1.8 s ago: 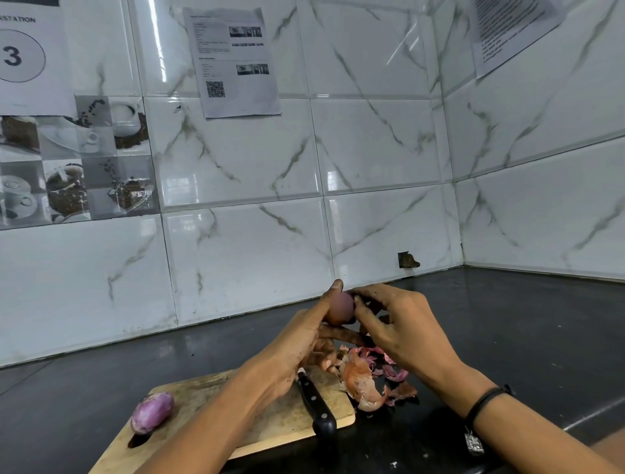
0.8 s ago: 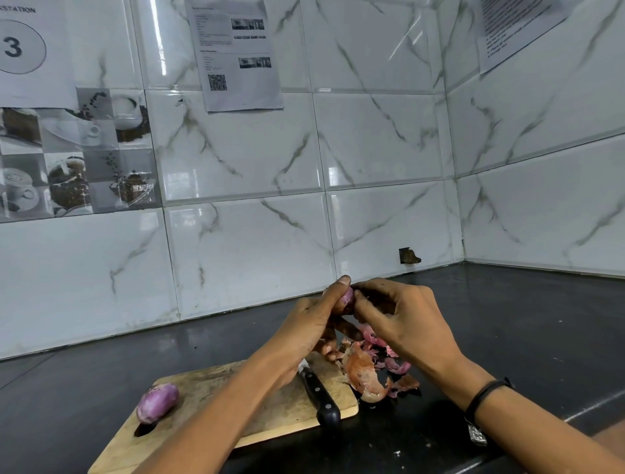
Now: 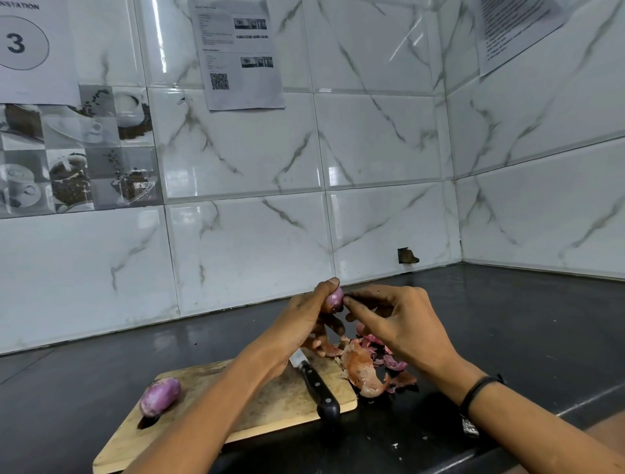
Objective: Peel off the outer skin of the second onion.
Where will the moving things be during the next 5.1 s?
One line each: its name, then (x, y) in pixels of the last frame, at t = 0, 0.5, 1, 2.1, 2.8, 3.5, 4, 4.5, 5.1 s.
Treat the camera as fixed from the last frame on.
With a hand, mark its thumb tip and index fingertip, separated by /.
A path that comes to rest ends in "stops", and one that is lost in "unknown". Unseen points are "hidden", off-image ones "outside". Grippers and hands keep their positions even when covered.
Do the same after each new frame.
round red onion: (334, 299) (339, 308) (323, 306) (343, 313) (340, 307) (341, 309) (350, 315) (350, 317) (367, 305)
left hand: (336, 275)/(350, 310) (345, 285)/(350, 320) (327, 284)/(342, 318) (359, 328)/(354, 308) (356, 327)/(355, 290) (361, 328)/(359, 296) (369, 331)/(362, 299) (362, 335)/(353, 306) (381, 328)/(373, 285)
right hand: (348, 299)/(342, 293) (342, 315)/(357, 313) (351, 296)/(355, 303) (364, 296)/(369, 295) (343, 301)/(349, 298) (349, 288)/(362, 302) (371, 276)/(365, 281) (350, 277)/(327, 265) (385, 261)/(348, 279)

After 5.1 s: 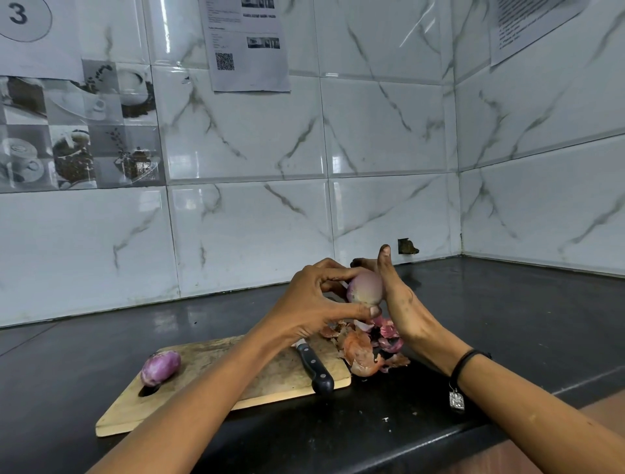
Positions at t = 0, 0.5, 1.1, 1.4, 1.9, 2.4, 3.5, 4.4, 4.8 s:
round red onion: (364, 288) (359, 300) (340, 269) (332, 269) (334, 285) (329, 276) (330, 288) stops
left hand: (377, 310)/(372, 270) (376, 320)/(368, 280) (337, 259)/(346, 270) (333, 254)/(338, 268) (344, 270)/(331, 279) (330, 260)/(337, 282) (337, 260)/(334, 302) (334, 268)/(331, 306) (331, 270)/(332, 308)
right hand: (384, 246)/(347, 263) (369, 259)/(381, 295) (368, 263)/(365, 264) (338, 286)/(348, 263) (333, 300)/(345, 287) (343, 282)/(352, 277) (326, 305)/(339, 272) (325, 310)/(337, 280) (326, 307)/(344, 293)

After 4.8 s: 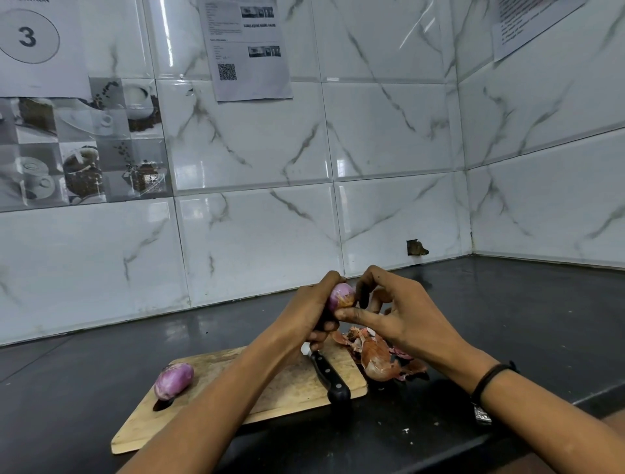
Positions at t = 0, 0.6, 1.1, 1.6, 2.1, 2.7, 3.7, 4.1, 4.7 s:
round red onion: (341, 298) (340, 295) (338, 296) (348, 282) (352, 286) (345, 280) (345, 279) (333, 284) (344, 278)
left hand: (341, 276)/(344, 316) (334, 275)/(346, 308) (330, 276)/(345, 305) (346, 265)/(355, 289) (355, 274)/(360, 293) (354, 289)/(348, 266) (345, 295)/(356, 259) (338, 299)/(343, 267) (334, 263)/(350, 280)
right hand: (338, 315)/(356, 299) (343, 306)/(353, 294) (343, 307)/(350, 298) (357, 282)/(362, 278) (367, 275)/(364, 272) (363, 280)/(362, 298) (366, 296)/(360, 295) (372, 281)/(366, 275) (364, 279)/(361, 279)

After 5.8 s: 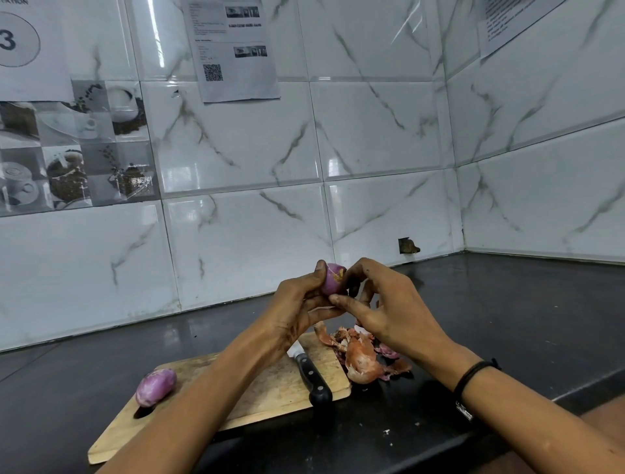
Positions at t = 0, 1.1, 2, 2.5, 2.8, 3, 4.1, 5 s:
left hand: (325, 265)/(343, 277) (325, 268)/(349, 282) (330, 275)/(346, 270) (331, 277)/(339, 276) (339, 276)/(346, 274) (330, 273)/(342, 273) (334, 277)/(342, 275) (346, 291)/(340, 273)
right hand: (331, 297)/(342, 285) (326, 296)/(353, 271) (331, 295)/(347, 269) (337, 291)/(341, 287) (338, 293)/(351, 288) (336, 286)/(349, 268) (335, 295)/(347, 285) (345, 288)/(350, 294)

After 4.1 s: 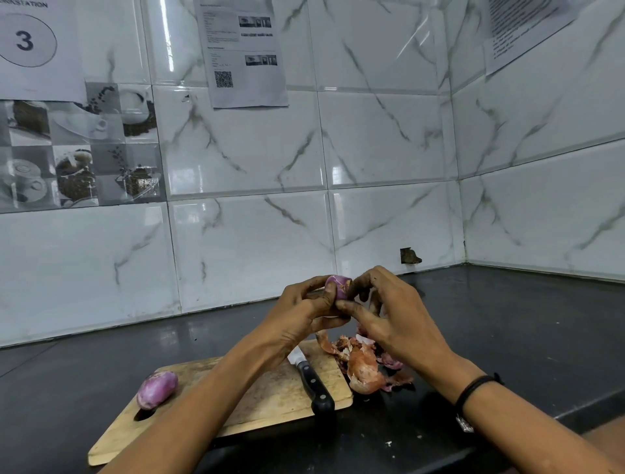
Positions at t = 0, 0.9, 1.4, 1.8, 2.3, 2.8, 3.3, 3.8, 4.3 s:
round red onion: (338, 288) (336, 290) (337, 285) (330, 284) (328, 288) (342, 316) (327, 325) (240, 334) (165, 355)
left hand: (338, 285)/(346, 284) (350, 300)/(344, 282) (345, 306)/(341, 270) (339, 290)/(337, 275) (319, 269)/(340, 295) (330, 271)/(337, 313) (312, 300)/(315, 311) (196, 320)/(201, 332) (167, 388)/(161, 369)
right hand: (339, 304)/(351, 294) (349, 297)/(354, 303) (348, 293)/(352, 312) (346, 306)/(350, 305) (352, 292)/(349, 288) (329, 329)/(335, 295) (319, 341)/(328, 305) (237, 352)/(248, 315) (165, 351)/(191, 345)

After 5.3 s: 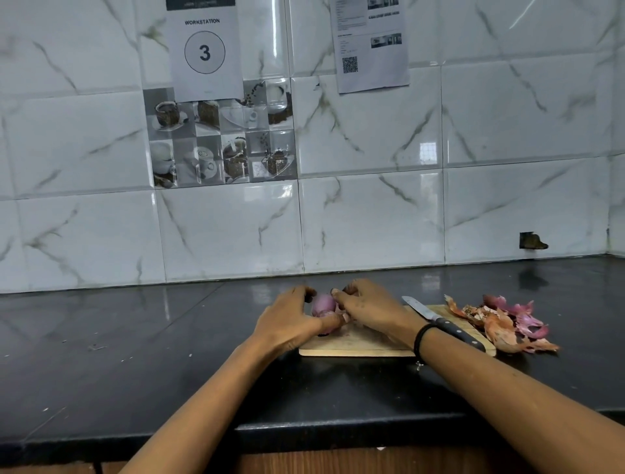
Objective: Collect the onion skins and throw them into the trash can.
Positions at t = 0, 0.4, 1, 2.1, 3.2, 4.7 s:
black-handled knife: (441, 323) (447, 322) (455, 321) (444, 318) (391, 325) (384, 325)
pile of onion skins: (506, 324) (506, 324) (506, 324) (506, 324) (535, 324) (513, 310)
left hand: (347, 316)/(319, 290) (373, 315)/(356, 292) (399, 321)/(391, 318) (421, 347)/(412, 332) (387, 313)/(386, 307) (497, 266)/(513, 309)
right hand: (333, 287)/(341, 308) (365, 297)/(373, 308) (458, 317)/(482, 324) (444, 317)/(471, 326) (424, 307)/(424, 304) (479, 329)/(496, 293)

